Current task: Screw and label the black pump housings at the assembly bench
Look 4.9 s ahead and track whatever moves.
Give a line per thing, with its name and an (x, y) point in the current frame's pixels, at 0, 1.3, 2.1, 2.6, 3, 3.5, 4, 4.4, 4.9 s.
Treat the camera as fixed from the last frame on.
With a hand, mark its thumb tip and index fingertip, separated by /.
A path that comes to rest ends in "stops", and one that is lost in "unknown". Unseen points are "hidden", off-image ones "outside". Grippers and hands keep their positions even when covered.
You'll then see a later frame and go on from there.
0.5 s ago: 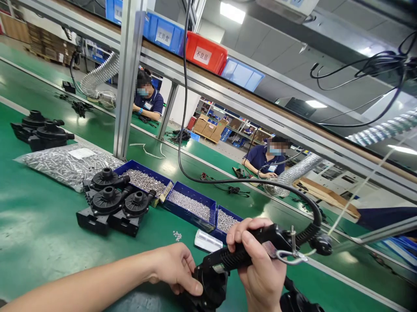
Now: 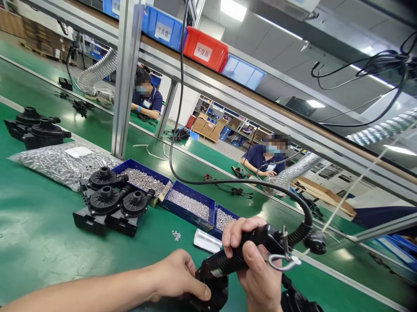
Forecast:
black electric screwdriver: (242, 251) (244, 250) (248, 237) (245, 234) (251, 236) (253, 246) (249, 248) (248, 251) (248, 247)
black pump housing: (211, 292) (211, 291) (210, 282) (210, 282) (213, 282) (216, 286) (216, 287) (215, 288) (217, 295)
left hand: (212, 301)/(195, 282) (209, 301)/(193, 274) (169, 230)/(171, 235) (193, 257)/(187, 264) (202, 266)/(187, 267) (198, 280)/(196, 275) (197, 281)/(195, 276) (197, 281)/(196, 274) (198, 278)/(197, 271)
right hand: (246, 237)/(246, 230) (228, 232)/(235, 233) (230, 225)/(245, 209) (228, 224)/(232, 227) (231, 225)/(241, 218) (243, 228)/(250, 225) (236, 231)/(245, 226) (231, 235)/(241, 237) (231, 230)/(240, 229)

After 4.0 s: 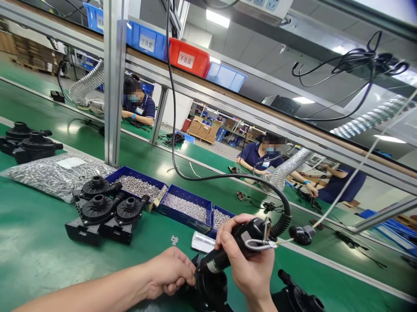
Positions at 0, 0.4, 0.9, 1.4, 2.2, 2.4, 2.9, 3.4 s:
black electric screwdriver: (238, 244) (238, 247) (238, 243) (241, 241) (242, 243) (242, 244) (245, 244) (250, 245)
black pump housing: (210, 287) (209, 288) (209, 294) (214, 299) (214, 299) (214, 299) (213, 296) (220, 299)
left hand: (194, 284)/(193, 279) (194, 284)/(194, 277) (195, 281)/(195, 274) (166, 232)/(172, 232) (169, 240)/(174, 243) (184, 277)/(186, 282) (197, 301)/(190, 295) (208, 306)/(194, 297)
right hand: (225, 228)/(234, 223) (221, 233)/(231, 234) (220, 228)/(230, 227) (227, 223)/(234, 221) (223, 228)/(234, 218) (223, 228)/(233, 219) (232, 229)/(237, 226) (237, 233)/(245, 231)

